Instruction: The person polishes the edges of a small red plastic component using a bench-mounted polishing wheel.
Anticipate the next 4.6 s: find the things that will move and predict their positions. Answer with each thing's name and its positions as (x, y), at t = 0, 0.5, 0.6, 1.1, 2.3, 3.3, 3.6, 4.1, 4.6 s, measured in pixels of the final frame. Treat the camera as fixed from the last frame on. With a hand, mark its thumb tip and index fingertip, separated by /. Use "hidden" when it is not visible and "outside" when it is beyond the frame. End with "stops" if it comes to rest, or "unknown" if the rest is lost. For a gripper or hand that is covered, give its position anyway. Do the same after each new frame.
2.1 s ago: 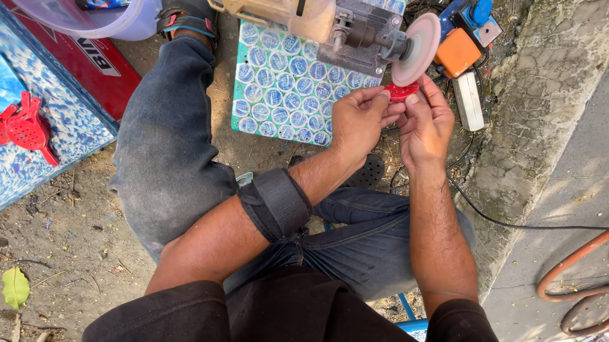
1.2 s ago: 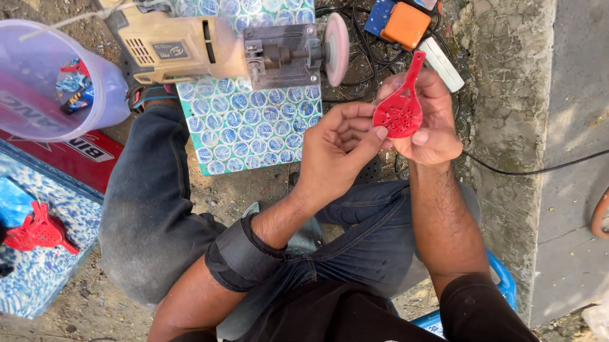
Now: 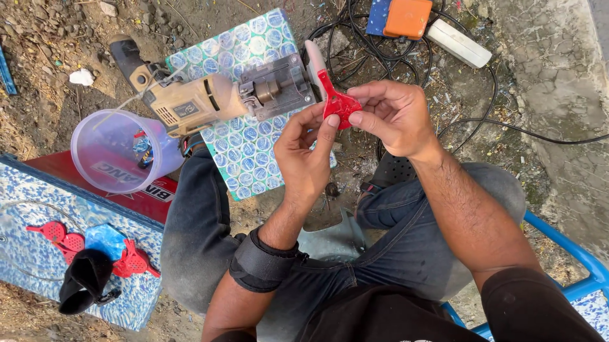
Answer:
small red perforated plastic paddle: (339, 105) (343, 112) (343, 112) (348, 113) (353, 115) (349, 115) (348, 123) (360, 101) (359, 91)
left hand: (333, 120)/(326, 105) (331, 122)/(330, 107) (330, 121)/(332, 107) (332, 124)/(336, 111) (338, 130)/(336, 113) (337, 128)/(317, 96) (322, 119)/(309, 91) (321, 119)/(320, 104) (330, 121)/(327, 107)
right hand: (355, 118)/(351, 94) (367, 116)/(360, 95) (369, 116)/(361, 96) (375, 114)/(363, 94) (380, 111)/(370, 95) (362, 128)/(356, 105) (362, 126)/(354, 101) (362, 130)/(361, 76) (357, 113)/(358, 65)

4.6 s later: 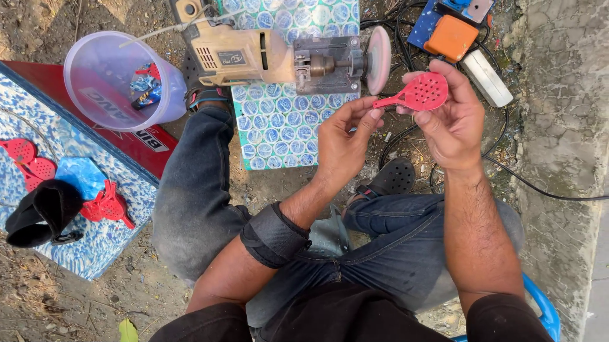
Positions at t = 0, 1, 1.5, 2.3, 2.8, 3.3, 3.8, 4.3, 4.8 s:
small red perforated plastic paddle: (421, 93) (399, 76) (407, 75) (403, 79) (411, 76) (395, 78) (414, 83) (407, 86) (388, 86)
left hand: (376, 114)/(376, 100) (382, 116)/(376, 93) (386, 115)/(383, 89) (386, 115)/(381, 89) (390, 116)/(385, 88) (381, 116)/(374, 92) (379, 107)/(388, 100) (379, 111)/(383, 101) (375, 115)/(372, 108)
right hand: (417, 114)/(434, 67) (387, 92)/(408, 49) (396, 88)/(417, 48) (395, 93)/(416, 52) (401, 90)/(423, 50) (386, 91)/(405, 55) (412, 99)/(422, 52) (413, 89)/(416, 62) (400, 92)/(402, 66)

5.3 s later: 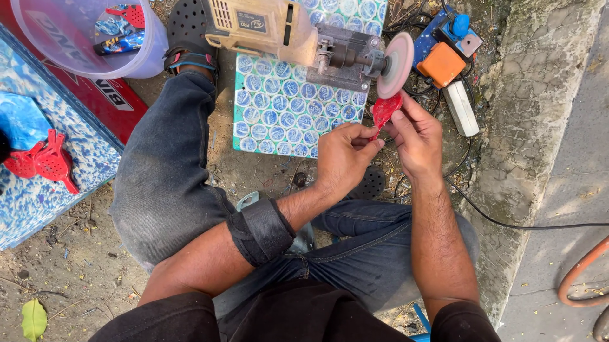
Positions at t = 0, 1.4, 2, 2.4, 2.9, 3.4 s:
small red perforated plastic paddle: (384, 111) (397, 105) (398, 106) (392, 107) (392, 106) (387, 102)
left hand: (381, 142)/(376, 133) (389, 134)/(386, 125) (389, 131)/(385, 122) (386, 132)/(383, 123) (384, 129)/(381, 123) (377, 125)/(374, 120)
right hand: (396, 113)/(396, 88) (410, 107)/(404, 86) (412, 106)/(405, 87) (408, 107)/(399, 91) (407, 105)/(400, 88) (399, 103)/(400, 83)

